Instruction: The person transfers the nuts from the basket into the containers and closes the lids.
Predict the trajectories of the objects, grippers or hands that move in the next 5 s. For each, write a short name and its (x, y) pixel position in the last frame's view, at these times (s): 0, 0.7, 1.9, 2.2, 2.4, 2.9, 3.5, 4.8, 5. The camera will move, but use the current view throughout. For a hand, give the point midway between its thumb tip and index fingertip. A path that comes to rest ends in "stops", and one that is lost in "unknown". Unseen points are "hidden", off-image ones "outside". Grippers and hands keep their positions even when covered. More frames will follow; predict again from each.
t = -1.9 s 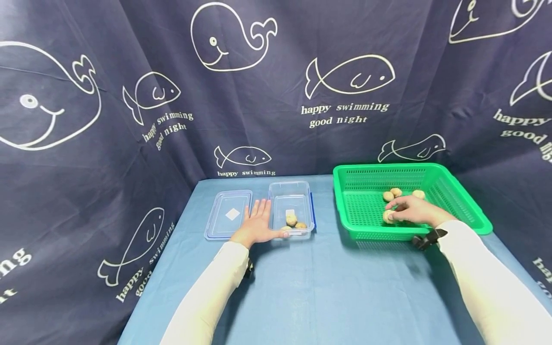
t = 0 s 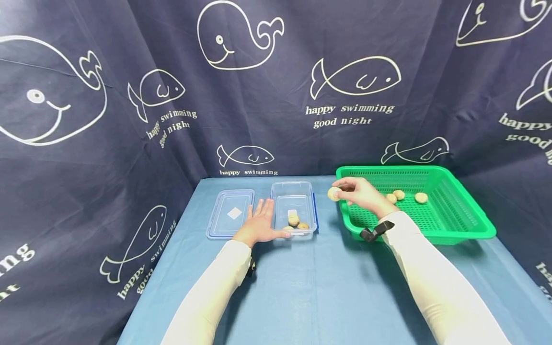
tan walnut: (334, 194) (313, 199) (301, 226) stops
right hand: (339, 189) (317, 196) (342, 177) (365, 168) (374, 167) (388, 168) (393, 180) (395, 198) (395, 199)

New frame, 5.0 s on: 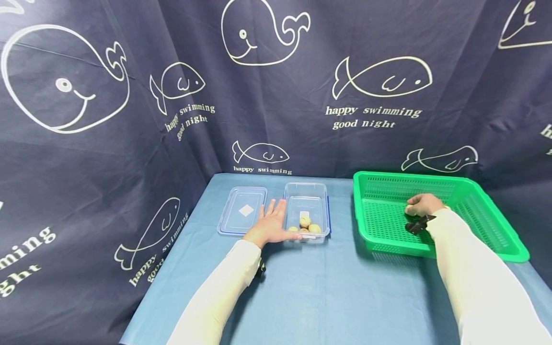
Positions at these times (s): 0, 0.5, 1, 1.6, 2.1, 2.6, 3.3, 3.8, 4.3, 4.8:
tan walnut: (410, 209) (409, 212) (401, 203) (385, 192) (371, 187) (358, 186) (333, 190) (316, 195) (305, 198) (295, 209)
right hand: (415, 208) (415, 212) (407, 202) (388, 189) (375, 184) (361, 183) (335, 187) (318, 193) (305, 197) (318, 186)

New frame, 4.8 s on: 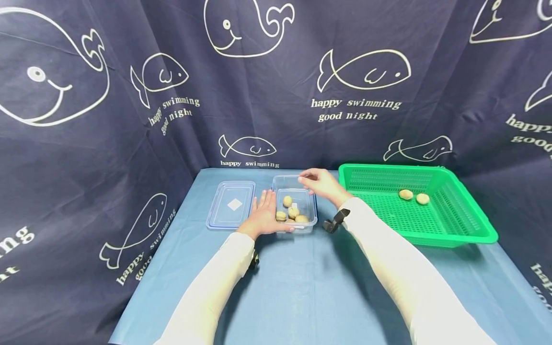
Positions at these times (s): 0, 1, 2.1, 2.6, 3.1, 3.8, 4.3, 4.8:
tan walnut: (405, 195) (405, 195) (405, 195) (404, 195) (403, 196) (397, 182) (381, 178) (364, 175)
right hand: (305, 178) (390, 160) (415, 184) unknown

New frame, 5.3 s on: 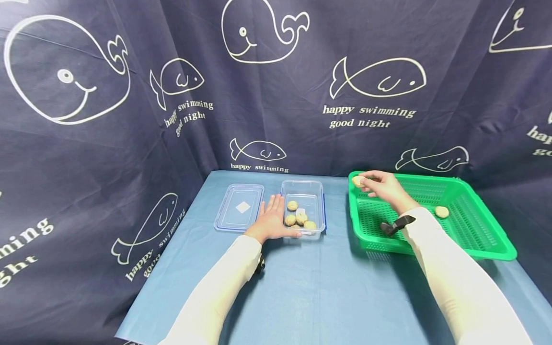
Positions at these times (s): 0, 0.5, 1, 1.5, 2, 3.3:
tan walnut: (358, 181) (341, 181) (329, 183) (301, 201) stops
right hand: (366, 177) (348, 178) (335, 180) (329, 179) (349, 175) (437, 175)

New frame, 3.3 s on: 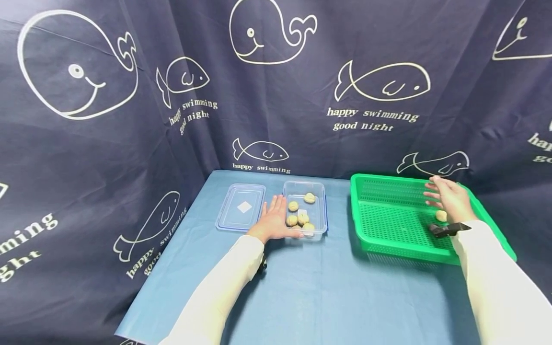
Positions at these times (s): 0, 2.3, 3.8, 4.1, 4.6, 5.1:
tan walnut: (442, 216) hidden (394, 193) (385, 190) (370, 188) (354, 187)

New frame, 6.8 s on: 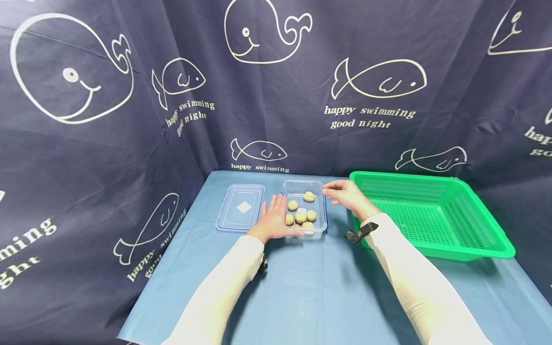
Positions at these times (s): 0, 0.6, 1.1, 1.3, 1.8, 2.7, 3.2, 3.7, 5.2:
clear plastic lid with blue rim: (241, 207) (241, 207) (241, 207) (241, 207) (241, 207) (239, 200) (250, 187) (273, 179) (304, 170)
right hand: (328, 189) (311, 182) (284, 181) (273, 186) (262, 198) (260, 186) (274, 169) (301, 162) (332, 150)

